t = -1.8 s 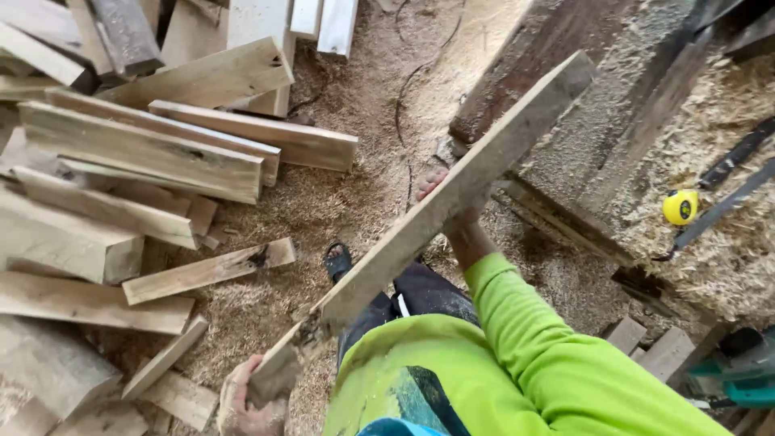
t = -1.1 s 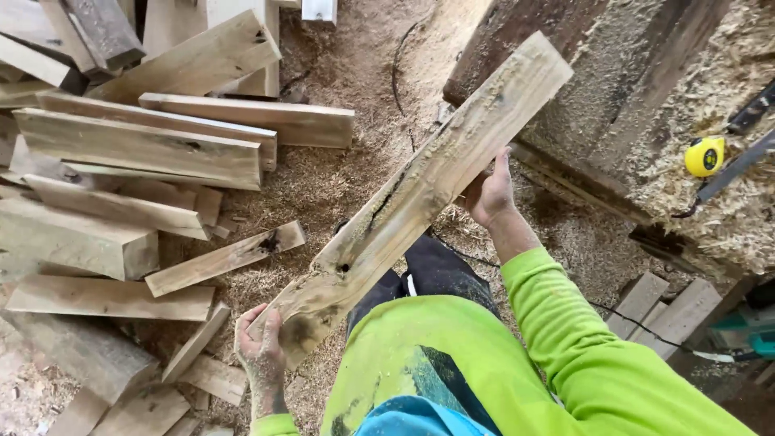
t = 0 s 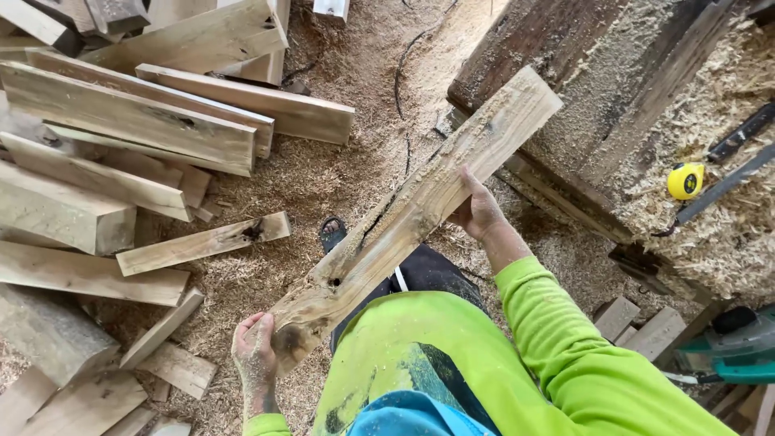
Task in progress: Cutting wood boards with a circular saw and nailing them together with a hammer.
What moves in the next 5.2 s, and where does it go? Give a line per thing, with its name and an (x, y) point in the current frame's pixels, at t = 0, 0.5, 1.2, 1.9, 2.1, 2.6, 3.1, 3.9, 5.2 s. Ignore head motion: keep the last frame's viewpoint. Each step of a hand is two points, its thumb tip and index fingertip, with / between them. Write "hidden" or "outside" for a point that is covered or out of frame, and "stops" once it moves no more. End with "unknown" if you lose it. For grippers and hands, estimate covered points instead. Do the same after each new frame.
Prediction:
notched wooden board with a dark crack: (406, 216) (417, 216) (415, 213) (404, 224) (435, 203) (593, 94) (688, 41) (627, 52) (311, 307)
left hand: (267, 316)/(263, 315) (277, 314)/(271, 311) (271, 317)/(267, 316) (264, 344)/(236, 341) (302, 337)/(271, 323) (470, 251)/(481, 212) (541, 263)/(554, 184) (479, 153)/(492, 113) (340, 365)/(328, 350)
right hand: (464, 168)/(450, 173) (475, 169)/(497, 188) (339, 218)/(340, 165) (471, 180)/(440, 174) (524, 152)/(479, 142) (523, 221)/(488, 215) (544, 264)/(529, 263) (601, 210)/(582, 213) (257, 266)/(290, 262)

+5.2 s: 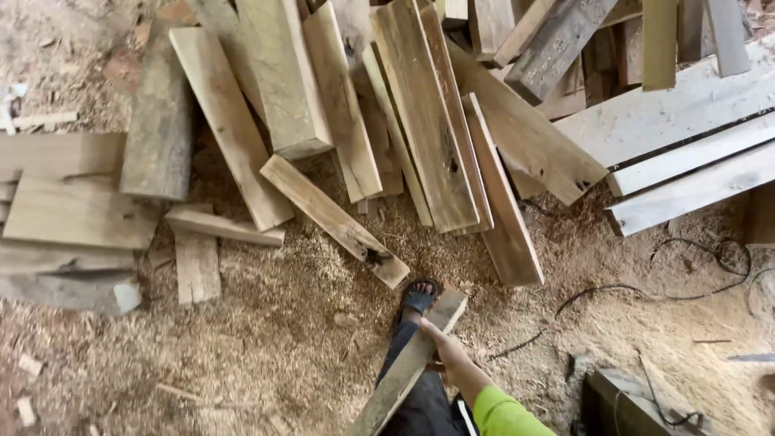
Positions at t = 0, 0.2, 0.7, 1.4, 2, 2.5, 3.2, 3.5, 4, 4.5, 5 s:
notched wooden board with a dark crack: (400, 378) (402, 318) hidden hidden hidden hidden hidden hidden hidden hidden hidden
left hand: (355, 433)/(359, 411) (374, 384)/(372, 364) (539, 230)/(529, 207) (598, 306)/(581, 280) outside outside outside outside outside outside outside
right hand: (426, 324)/(427, 334) (439, 231)/(442, 222) (520, 427)/outside outside outside outside outside outside outside outside outside

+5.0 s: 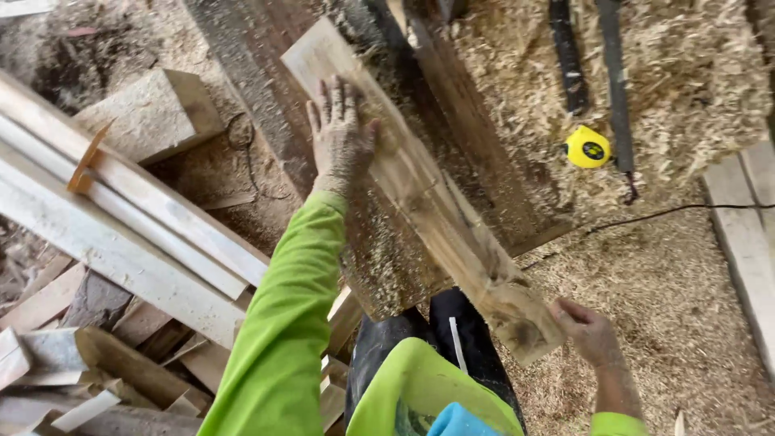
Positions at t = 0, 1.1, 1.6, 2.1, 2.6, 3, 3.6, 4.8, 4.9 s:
knotty pale wooden board: (424, 200) (427, 202) (413, 197) (409, 203) (347, 168) (325, 159) (312, 165) (303, 148) (305, 152)
claw hammer with black handle: (566, 46) (566, 46) (566, 46) (589, 4) (333, 126) (289, 107) (313, 129) (313, 109) (307, 111)
metal try square with black handle: (615, 73) (635, 68) (539, 163) stops
left hand: (381, 116)/(352, 78) (335, 98)/(284, 78) (338, 102)/(293, 83) (328, 86)/(309, 89) (311, 76)/(301, 78) (303, 71)/(295, 71) (297, 67)/(287, 60) (289, 72)/(278, 57) (290, 73)/(281, 60)
right hand: (559, 307)/(562, 301) (634, 123)/(630, 146) (602, 97)/(629, 80) (668, 81)/(672, 92) (364, 121)/(364, 154) (327, 117)/(336, 148) (340, 123)/(353, 159) (336, 111)/(360, 145) (332, 111)/(355, 145)

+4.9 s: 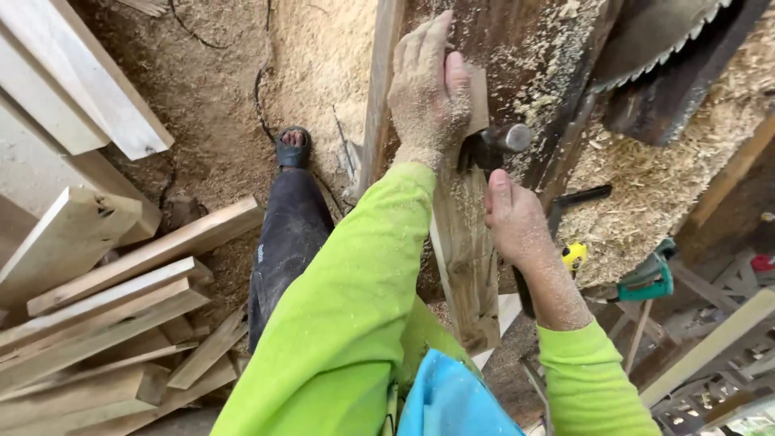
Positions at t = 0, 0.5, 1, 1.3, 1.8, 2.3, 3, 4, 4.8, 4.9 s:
knotty pale wooden board: (463, 230) (464, 226) (456, 226) (459, 222) (466, 233) (471, 223) (507, 236) (519, 278) (530, 269) (521, 259)
claw hammer with black handle: (505, 194) (488, 181) (515, 192) (499, 188) (529, 205) (560, 172) (581, 291) (608, 298) (577, 301) (577, 297)
left hand: (456, 52)/(448, 11) (457, 55)/(451, 13) (460, 51)/(454, 5) (463, 51)/(458, 7) (465, 49)/(459, 6) (473, 56)/(466, 17) (501, 77)/(479, 35) (514, 79)/(488, 57) (478, 92)/(447, 62) (463, 80)/(425, 55)
right hand: (501, 169)/(494, 212) (506, 170)/(493, 210) (543, 193)/(517, 232) (528, 182)/(505, 227) (548, 190)/(512, 226) (558, 180)/(522, 208) (528, 265)/(507, 269) (530, 253)/(519, 251) (505, 263)/(496, 265) (509, 259)/(493, 260)

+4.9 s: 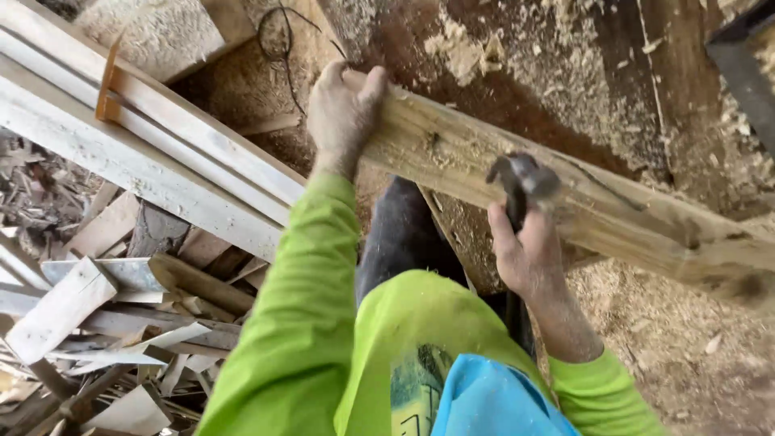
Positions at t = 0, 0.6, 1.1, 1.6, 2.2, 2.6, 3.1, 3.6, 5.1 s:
knotty pale wooden board: (575, 203) (571, 156) (532, 133) (517, 122) (525, 119) (513, 126) (491, 124) (478, 122) (480, 131)
claw hammer with black handle: (517, 224) (487, 163) (498, 149) (526, 141) (474, 151) (465, 155) (493, 134) (501, 132) (513, 206)
left hand: (367, 71)/(340, 73) (418, 92)/(389, 114) (412, 80)/(385, 106) (412, 76)/(386, 104) (412, 74)/(386, 101) (410, 75)/(388, 94) (414, 77)/(388, 98) (416, 76)/(391, 94) (414, 66)/(392, 91)
right hand: (497, 208)/(498, 216) (514, 142)/(477, 172) (527, 130)/(483, 166) (511, 118)/(477, 160) (488, 113)/(473, 163) (481, 109)/(469, 161) (495, 104)/(482, 159) (488, 111)/(477, 146) (504, 170)/(506, 213)

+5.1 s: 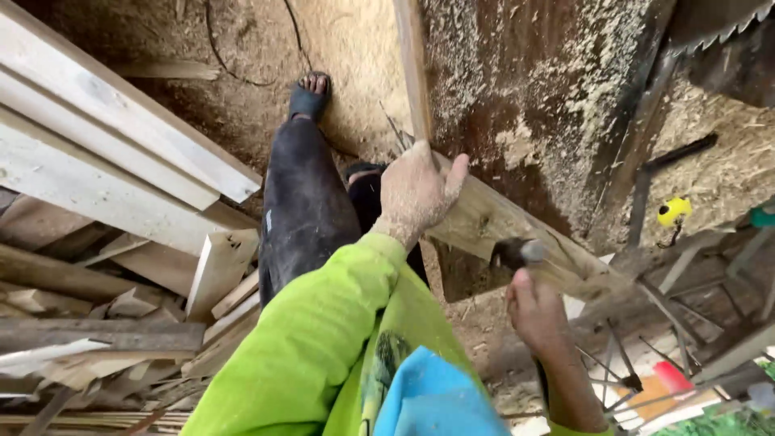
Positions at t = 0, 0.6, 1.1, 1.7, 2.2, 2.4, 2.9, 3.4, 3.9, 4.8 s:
knotty pale wooden board: (521, 236) (541, 248) (586, 256) (566, 246) (544, 223) (542, 204) (555, 207) (546, 193) (580, 195) (632, 174)
claw hammer with black handle: (523, 291) (535, 299) (532, 272) (540, 284) (516, 256) (516, 247) (510, 230) (531, 253) (527, 211) (565, 216)
left hand: (464, 153)/(427, 160) (473, 163)/(429, 147) (488, 230)/(494, 222) (444, 165)/(399, 148) (477, 161)/(441, 132) (477, 143)/(459, 112) (515, 123)/(490, 101) (518, 106)/(491, 84) (495, 92)/(498, 71) (530, 161)/(544, 122)
right hand: (522, 260)/(511, 290) (544, 268)/(520, 294) (538, 255)/(515, 281) (542, 265)/(521, 264) (523, 258)/(500, 252) (534, 252)/(497, 237) (535, 256)/(496, 240) (561, 256)/(518, 233) (566, 215)/(526, 201) (589, 197)/(574, 190)

